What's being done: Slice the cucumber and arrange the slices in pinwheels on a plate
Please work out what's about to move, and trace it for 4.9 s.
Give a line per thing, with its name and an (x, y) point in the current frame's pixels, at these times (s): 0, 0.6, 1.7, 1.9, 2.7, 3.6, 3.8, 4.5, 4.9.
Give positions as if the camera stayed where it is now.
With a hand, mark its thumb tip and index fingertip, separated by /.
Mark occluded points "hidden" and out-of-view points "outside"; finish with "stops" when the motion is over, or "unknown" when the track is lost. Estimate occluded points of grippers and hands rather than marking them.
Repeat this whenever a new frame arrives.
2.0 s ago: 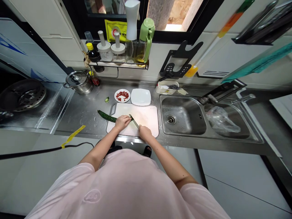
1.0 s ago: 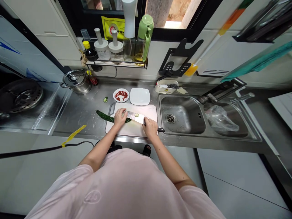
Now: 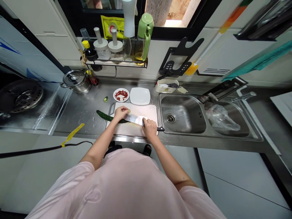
kitchen knife with black handle: (141, 121) (143, 121) (142, 118) (142, 117) (134, 119) (134, 119) (134, 119) (134, 120) (136, 124)
thin round cucumber slice: (129, 111) (118, 105) stops
left hand: (128, 111)/(128, 110) (117, 105)/(116, 103) (120, 108)/(120, 107) (125, 114)/(125, 113) (130, 120)/(130, 119) stops
right hand: (144, 125)/(144, 119) (147, 126)/(148, 121) (146, 123)/(146, 120) (144, 122)/(144, 121) (138, 124)/(138, 124) (137, 124)/(137, 124) (137, 124)/(137, 125) (138, 126)/(138, 126) (141, 130)/(140, 130)

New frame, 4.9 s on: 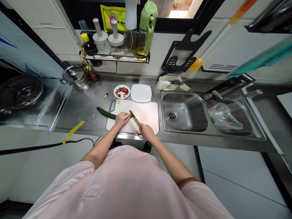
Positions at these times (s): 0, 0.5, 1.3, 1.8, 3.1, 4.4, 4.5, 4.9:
kitchen knife with black handle: (136, 121) (133, 116) (132, 115) (132, 115) (133, 118) (132, 116) (132, 116) (135, 119)
right hand: (141, 128)/(141, 128) (137, 122)/(137, 121) (137, 122)/(136, 121) (137, 121)/(136, 121) (138, 123)/(137, 123) (137, 122)/(136, 122) (137, 123)/(136, 122) (140, 126)/(138, 126)

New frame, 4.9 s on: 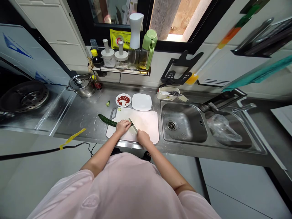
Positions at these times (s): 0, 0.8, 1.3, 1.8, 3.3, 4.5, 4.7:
kitchen knife with black handle: (135, 127) (133, 125) (132, 122) (131, 122) (138, 129) (142, 127) (143, 128)
left hand: (131, 124)/(131, 124) (131, 124)/(131, 124) (131, 124)/(131, 124) (131, 124)/(131, 124) (131, 124)/(131, 124) (135, 121)/(136, 119) (135, 120)/(135, 119)
right hand: (139, 134)/(138, 134) (138, 132)/(137, 132) (136, 129)/(135, 128) (136, 129)/(135, 128) (141, 135)/(141, 135) (145, 131)/(145, 125) (145, 132)/(146, 126)

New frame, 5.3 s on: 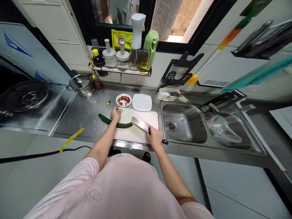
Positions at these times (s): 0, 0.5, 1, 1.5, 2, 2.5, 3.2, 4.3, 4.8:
kitchen knife with black handle: (146, 128) (146, 127) (146, 128) (146, 127) (145, 125) (140, 125) (135, 124) (136, 129) (134, 125)
left hand: (120, 111)/(119, 109) (119, 110)/(120, 110) (122, 110)/(121, 109) (122, 110)/(121, 109) (124, 115)/(124, 114) (129, 124)/(128, 124) (131, 125)/(131, 125) stops
right hand: (149, 133)/(150, 128) (149, 133)/(149, 128) (149, 133)/(149, 128) (149, 134)/(149, 128) (148, 131)/(148, 129) (142, 129)/(141, 130) (138, 130)/(139, 131) (141, 136)/(140, 136) (138, 131)/(137, 131)

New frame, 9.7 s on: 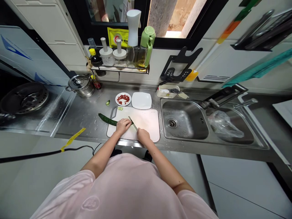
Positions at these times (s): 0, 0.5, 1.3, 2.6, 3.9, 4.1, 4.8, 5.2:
kitchen knife with black handle: (134, 125) (133, 122) (136, 127) (136, 127) (143, 125) (143, 126) (147, 126) (147, 126)
thin round cucumber slice: hidden hidden hidden hidden (136, 118) (136, 120) (124, 111) (122, 109)
left hand: (131, 123)/(132, 123) (131, 123)/(131, 123) (131, 123)/(132, 123) (131, 123)/(131, 123) (135, 120)/(135, 116) (136, 120)/(137, 118) (122, 112)/(122, 111) (121, 110)/(120, 108)
right hand: (140, 132)/(139, 132) (138, 129)/(136, 129) (141, 135)/(140, 135) (140, 133)/(140, 133) (146, 130)/(147, 123) (146, 131)/(147, 124) (150, 132)/(151, 126) (150, 132)/(151, 127)

